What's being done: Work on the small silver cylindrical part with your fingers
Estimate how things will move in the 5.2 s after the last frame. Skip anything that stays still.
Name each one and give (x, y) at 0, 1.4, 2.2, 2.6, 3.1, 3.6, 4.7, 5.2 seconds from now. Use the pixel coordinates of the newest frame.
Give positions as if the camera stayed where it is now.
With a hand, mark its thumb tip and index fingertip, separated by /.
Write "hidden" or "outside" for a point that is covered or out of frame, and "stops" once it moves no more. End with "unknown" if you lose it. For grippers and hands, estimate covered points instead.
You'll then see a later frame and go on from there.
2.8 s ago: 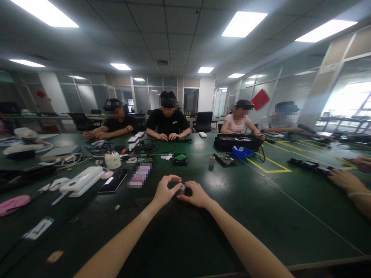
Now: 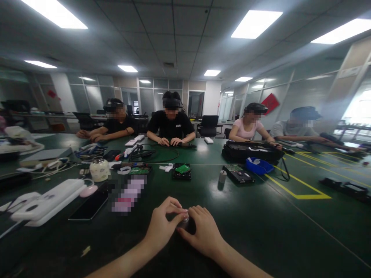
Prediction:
small silver cylindrical motor: (184, 221) (190, 214) (189, 206) (188, 205) (189, 207) (189, 208) (188, 203) (189, 208)
right hand: (180, 227)/(187, 220) (187, 210)/(192, 210) (191, 212)/(186, 200) (191, 205)/(189, 197) (203, 202)/(205, 205) (201, 198)/(208, 204) (189, 200)/(192, 200) (203, 205)/(210, 209)

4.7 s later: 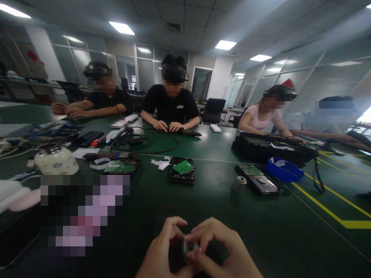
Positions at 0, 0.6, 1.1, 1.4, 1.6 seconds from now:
right hand: (193, 252)/(201, 256) (213, 243)/(227, 255) (200, 242)/(220, 269) (190, 250)/(212, 266) (192, 251)/(214, 253)

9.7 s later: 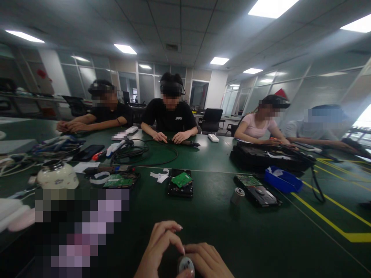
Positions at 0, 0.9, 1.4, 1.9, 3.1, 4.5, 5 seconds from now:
small silver cylindrical motor: (186, 267) (194, 266) (196, 265) (196, 268) stops
left hand: (186, 269)/(184, 258) (175, 242)/(174, 236) (196, 267)/(194, 259) (195, 264)/(200, 259) (193, 264)/(200, 256) (193, 261)/(195, 255) (192, 263)/(201, 255)

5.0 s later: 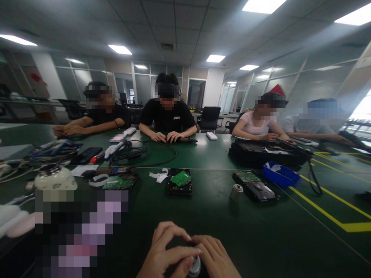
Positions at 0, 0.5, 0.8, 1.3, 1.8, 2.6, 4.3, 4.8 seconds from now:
left hand: (192, 259)/(200, 252) outside/(199, 254) (196, 264)/(198, 256) (176, 238)/(176, 233) (188, 248)/(186, 246) (196, 274)/(202, 252) (194, 260)/(200, 255) unknown
right hand: (187, 277)/(187, 251) (187, 277)/(186, 251) (186, 277)/(187, 250) outside/(189, 255) outside/(188, 252) (189, 272)/(187, 249) (188, 268)/(188, 251) (187, 269)/(190, 253)

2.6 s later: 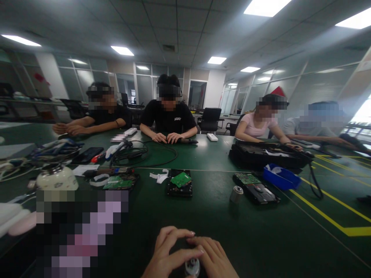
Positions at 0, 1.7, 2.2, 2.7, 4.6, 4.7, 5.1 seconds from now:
left hand: (196, 276)/(201, 254) (193, 261)/(199, 256) unknown
right hand: (188, 274)/(187, 251) (187, 270)/(187, 252) (186, 271)/(189, 254) (186, 275)/(187, 251) (186, 272)/(187, 250) (185, 275)/(187, 253) outside/(188, 253)

